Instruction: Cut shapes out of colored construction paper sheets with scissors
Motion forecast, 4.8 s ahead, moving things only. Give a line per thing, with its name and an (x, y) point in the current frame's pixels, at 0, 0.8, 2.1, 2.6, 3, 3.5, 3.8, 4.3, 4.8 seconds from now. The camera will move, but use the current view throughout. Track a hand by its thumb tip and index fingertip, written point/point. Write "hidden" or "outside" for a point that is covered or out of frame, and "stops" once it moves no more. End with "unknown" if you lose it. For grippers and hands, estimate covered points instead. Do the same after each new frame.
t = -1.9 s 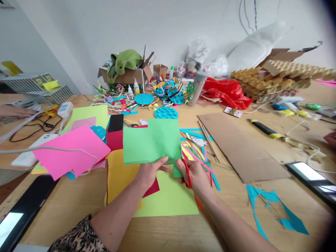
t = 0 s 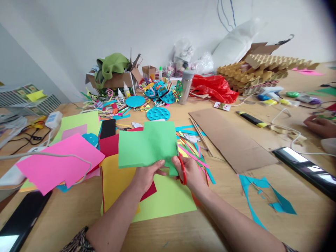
green paper sheet: (149, 146) (150, 147) (153, 147) (154, 148) (154, 148) stops
red-handled scissors: (182, 166) (183, 165) (185, 162) (186, 160) (186, 160) (188, 159) (188, 159) (189, 158) (190, 158)
left hand: (165, 161)/(160, 149) (166, 162)/(162, 150) (169, 165)/(166, 155) (170, 166)/(166, 156) (170, 166)/(167, 155) (170, 167)/(168, 157) stops
right hand: (168, 158)/(175, 171) (170, 158)/(181, 171) (176, 153)/(183, 169) (177, 153)/(180, 168) (178, 152)/(178, 166) (179, 150)/(182, 166) (179, 150)/(181, 166) (181, 149)/(178, 165) unknown

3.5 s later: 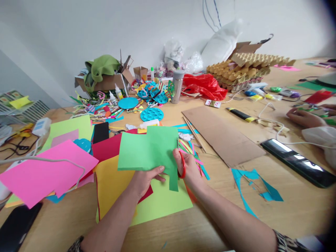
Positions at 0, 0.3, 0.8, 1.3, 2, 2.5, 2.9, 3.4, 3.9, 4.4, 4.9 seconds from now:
green paper sheet: (149, 150) (149, 150) (150, 150) (151, 150) (151, 151) (152, 151) (152, 151) (153, 151) (154, 152) (139, 146) (138, 145)
red-handled scissors: (181, 158) (181, 158) (182, 157) (183, 157) (185, 156) (185, 155) (186, 155) (187, 154) (188, 153) (203, 147) (198, 148)
thin green paper strip: hidden hidden hidden hidden hidden hidden hidden hidden hidden (213, 165) (201, 168)
left hand: (165, 167)/(163, 157) (165, 167)/(163, 156) (165, 168)/(163, 157) (165, 168)/(164, 158) (166, 169)/(165, 159) (166, 170)/(165, 159) (166, 170)/(165, 160) (167, 171)/(166, 162) (169, 172)/(166, 163) (156, 161)/(153, 156) (156, 160)/(152, 151)

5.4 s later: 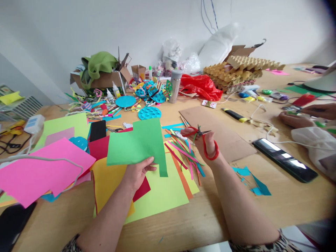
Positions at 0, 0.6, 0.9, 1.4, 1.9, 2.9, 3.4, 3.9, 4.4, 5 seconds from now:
red-handled scissors: (202, 138) (204, 137) (198, 140) (208, 142) (217, 139) (208, 148) (209, 145) (193, 144) (199, 142) (198, 148)
thin green paper strip: (194, 141) (193, 141) (190, 148) (188, 149) (185, 145) (190, 141) (190, 142) (182, 144) stops
right hand: (211, 132)/(186, 131) (202, 132)/(186, 127) (190, 139)/(186, 127) (202, 133)/(198, 119) (206, 129)/(203, 124) (208, 144)/(201, 138) (200, 142)/(198, 137) (195, 141)/(189, 135) (196, 144)/(198, 133) (197, 145)/(193, 141)

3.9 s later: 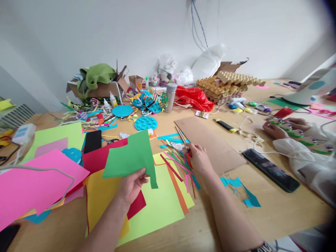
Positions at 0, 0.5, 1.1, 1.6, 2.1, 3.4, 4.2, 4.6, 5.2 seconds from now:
green paper sheet: (130, 157) (130, 156) (131, 156) (131, 156) (131, 157) (129, 156) (126, 156) (105, 154) (104, 156)
red-handled scissors: (188, 155) (193, 153) (193, 159) (183, 160) (192, 157) (194, 159) (189, 157) stops
left hand: (147, 170)/(142, 166) (147, 170)/(142, 166) (147, 170)/(142, 166) (146, 170)/(142, 168) (147, 171)/(142, 167) (145, 170)/(140, 168) (144, 167)/(140, 163) (124, 158)/(120, 156) (123, 165)/(119, 162)
right hand: (190, 152)/(184, 146) (191, 155)/(192, 144) (192, 156)/(188, 152) (181, 161)/(181, 153) (189, 155)/(188, 151) (192, 158)/(189, 155) (183, 151)/(185, 146) stops

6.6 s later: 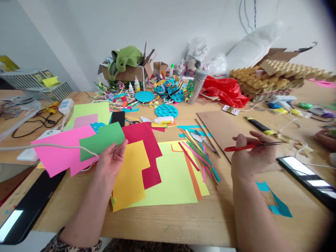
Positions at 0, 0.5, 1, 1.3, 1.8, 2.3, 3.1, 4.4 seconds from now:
green paper sheet: (102, 141) (91, 144) stops
red-handled scissors: (249, 146) (243, 146) (221, 145) (185, 160) (163, 177) (169, 181) (170, 200) (171, 175)
golden yellow paper sheet: (130, 174) (130, 174) (130, 174) (126, 169) (127, 167) (127, 168) (127, 168) (128, 166)
left hand: (117, 146)/(119, 141) (150, 156)/(152, 152) (144, 170)/(151, 155) (135, 177)/(139, 162) (128, 201)/(136, 181) (125, 202)/(138, 179) (129, 201)/(138, 176) (134, 198)/(143, 175)
right hand: (239, 136)/(251, 133) (234, 137)/(246, 133) (205, 140)/(211, 135) (175, 158)/(176, 153) (157, 174)/(162, 171) (163, 179)/(164, 176) (157, 188)/(162, 188) (161, 173)/(165, 173)

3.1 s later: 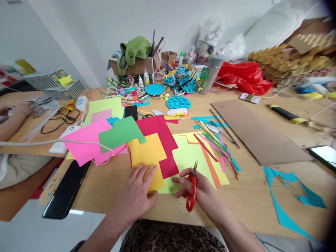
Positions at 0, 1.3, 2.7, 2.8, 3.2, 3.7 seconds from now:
red-handled scissors: (192, 188) (189, 165) (239, 127) (246, 127) (281, 144) (220, 135)
red paper sheet: (163, 139) (163, 139) (187, 139) (191, 145) (209, 159) (172, 130)
golden yellow paper sheet: (147, 158) (146, 156) (144, 153) (151, 170) stops
left hand: (150, 189)/(157, 166) (154, 186)/(161, 165) (160, 168)/(161, 164) (166, 165)/(177, 173) (164, 138)/(173, 138) (148, 126)/(153, 122)
right hand: (178, 176)/(181, 177) (179, 164)/(182, 163) (220, 127)/(225, 117) (223, 126)/(230, 115) (260, 144)/(255, 131) (205, 133)/(215, 128)

